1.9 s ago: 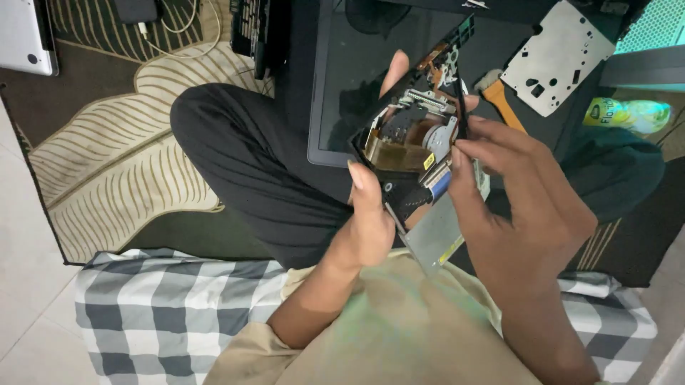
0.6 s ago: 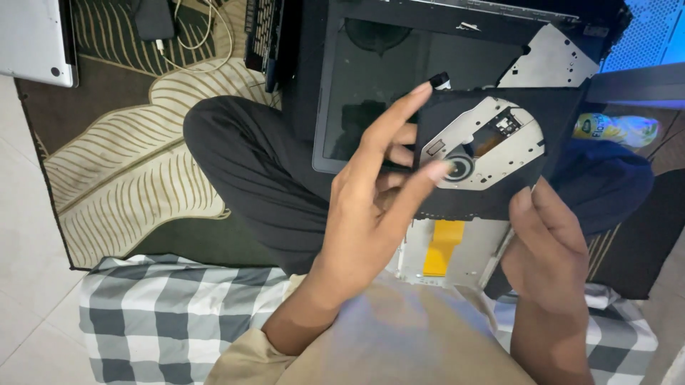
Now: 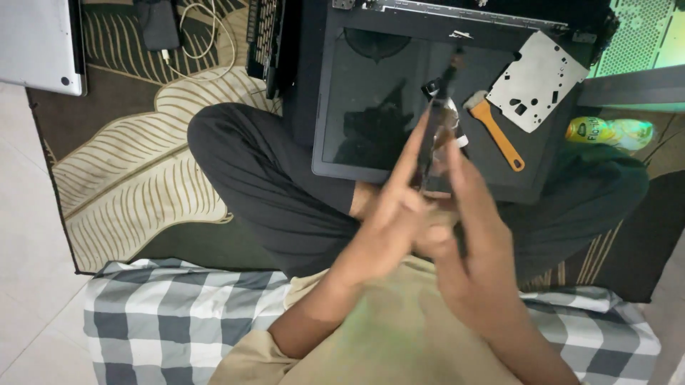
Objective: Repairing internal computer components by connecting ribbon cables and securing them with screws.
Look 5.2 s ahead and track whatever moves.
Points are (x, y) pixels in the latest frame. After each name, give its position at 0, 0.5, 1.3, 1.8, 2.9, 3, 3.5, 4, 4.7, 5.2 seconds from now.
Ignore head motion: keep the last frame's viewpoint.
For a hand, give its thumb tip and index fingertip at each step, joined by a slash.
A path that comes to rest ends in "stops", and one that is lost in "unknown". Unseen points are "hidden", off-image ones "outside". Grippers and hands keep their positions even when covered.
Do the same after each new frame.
opened laptop optical drive: (437, 144) (395, 170) (415, 166) (416, 165) (392, 154) (393, 153) stops
black and white screwdriver: (447, 113) (447, 113) (447, 113) (447, 113) (475, 102) (495, 99) (494, 102) (479, 95) (457, 96) (445, 97)
left hand: (445, 204)/(425, 117) (333, 116)/(395, 94) (385, 146)/(368, 82) (391, 114)/(372, 51) (373, 57)/(382, 65) (383, 59)/(385, 65) (377, 47)/(390, 56) (425, 63)/(401, 47) (426, 66)/(397, 48) (426, 66)/(395, 50)
right hand: (434, 229)/(450, 148) (493, 160)/(491, 131) (459, 189)/(462, 147) (456, 194)/(460, 156) (469, 133)/(475, 129) (477, 130)/(477, 130) (460, 102)/(476, 88) (463, 104)/(541, 86) (445, 107)/(508, 87) (441, 105)/(485, 92)

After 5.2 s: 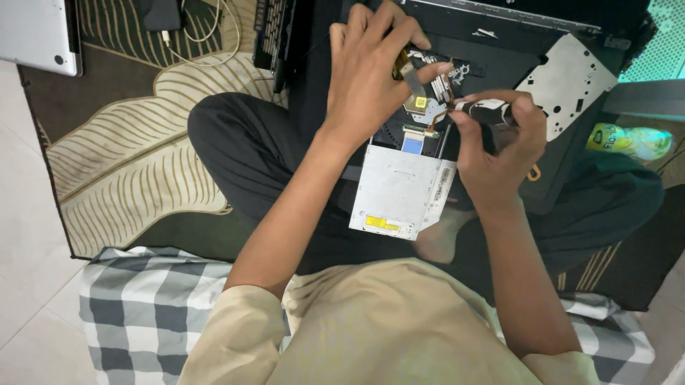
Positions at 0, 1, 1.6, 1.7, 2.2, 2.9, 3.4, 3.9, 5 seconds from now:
black and white screwdriver: (484, 110) (494, 105) (496, 108) (492, 111) (494, 111) (495, 112) (499, 107) (512, 94) (555, 81)
left hand: (451, 65)/(419, 45) (451, 66)/(418, 46) (450, 64)/(418, 47) (452, 66)/(420, 45) (450, 65)/(418, 45) (450, 67)/(420, 45) (448, 65)/(417, 45) (360, 114)/(417, 83) outside
right hand: (464, 108)/(519, 101) (462, 103)/(536, 90) (474, 112)/(533, 90) (457, 108)/(532, 101) (452, 107)/(543, 98) (452, 108)/(540, 98) (463, 101)/(547, 91) (470, 98)/(563, 73) (504, 87)/(617, 51)

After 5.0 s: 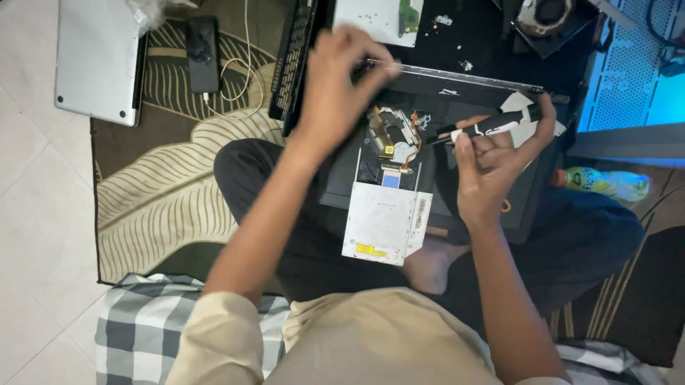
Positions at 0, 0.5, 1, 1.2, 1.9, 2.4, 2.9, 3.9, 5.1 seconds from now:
black and white screwdriver: (491, 126) (487, 130) (490, 127) (490, 128) (449, 146) (448, 147) (425, 160) stops
right hand: (463, 132)/(539, 105) (458, 143)/(534, 113) (463, 135)/(535, 105) (463, 134)/(541, 108) (428, 151)/(476, 130) (427, 152)/(476, 133) (418, 158)/(440, 153) stops

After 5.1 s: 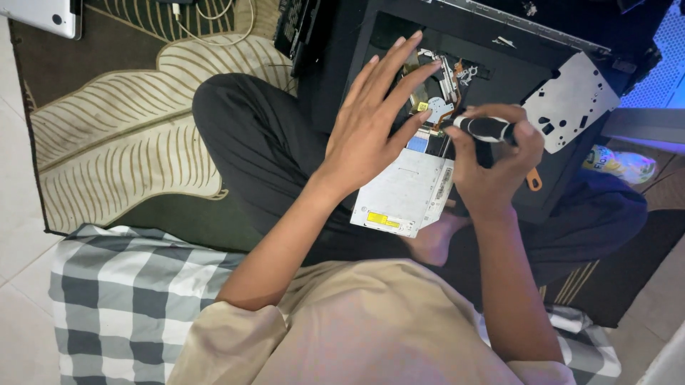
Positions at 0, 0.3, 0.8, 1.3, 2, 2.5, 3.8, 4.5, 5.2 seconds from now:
opened laptop optical drive: (411, 151) (411, 151) (413, 152) (413, 152) (413, 151) (413, 151) (412, 151) (413, 153) (427, 154)
black and white screwdriver: (482, 128) (482, 127) (487, 128) (491, 127) (486, 128) (486, 128) (488, 119) (519, 114) (564, 137)
left hand: (430, 111)/(438, 63) (430, 110)/(439, 65) (428, 111)/(439, 66) (431, 111)/(440, 66) (430, 111)/(440, 66) (429, 111)/(440, 66) (428, 111)/(440, 68) (429, 110)/(441, 73) (463, 155)/(469, 142)
right hand: (457, 122)/(516, 121) (458, 125)/(524, 120) (464, 127)/(524, 120) (464, 128)/(525, 121) (458, 126)/(528, 121) (455, 129)/(521, 123) (455, 130)/(527, 103) (485, 116)/(576, 98) (528, 135)/(656, 118)

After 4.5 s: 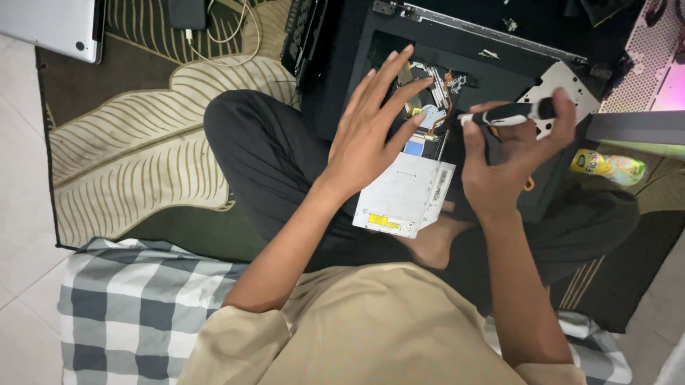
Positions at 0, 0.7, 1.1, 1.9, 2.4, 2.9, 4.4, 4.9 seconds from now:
black and white screwdriver: (503, 114) (545, 133) (529, 149) (521, 154) (486, 112) (480, 104) (437, 115) (437, 107)
left hand: (422, 116)/(432, 82) (455, 153)/(459, 141) outside outside (422, 103)/(438, 80) (418, 101)/(417, 99) stops
right hand: (474, 118)/(551, 97) (513, 133)/(623, 113) (500, 155)/(593, 133) (499, 155)/(584, 137) (461, 116)/(555, 96) (454, 112)/(525, 90) (425, 119)/(447, 104) (413, 124)/(448, 92)

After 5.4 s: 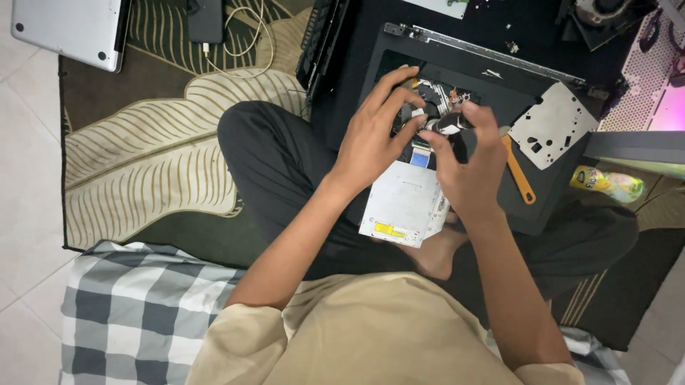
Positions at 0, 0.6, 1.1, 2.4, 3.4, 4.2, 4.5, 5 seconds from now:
black and white screwdriver: (445, 124) (439, 127) (448, 122) (447, 126) (447, 130) (506, 117) (523, 140) (516, 147)
left hand: (421, 117)/(420, 107) (422, 118)/(421, 108) (421, 117)/(421, 107) (425, 117)/(422, 108) (425, 117)/(423, 110) (441, 129)/(441, 121) (431, 111)/(435, 111) outside
right hand: (423, 133)/(462, 111) (424, 134)/(461, 108) (437, 134)/(469, 107) (429, 135)/(474, 100) (440, 143)/(487, 112) (475, 125)/(562, 106) (488, 144)/(569, 122) (479, 158)/(550, 125)

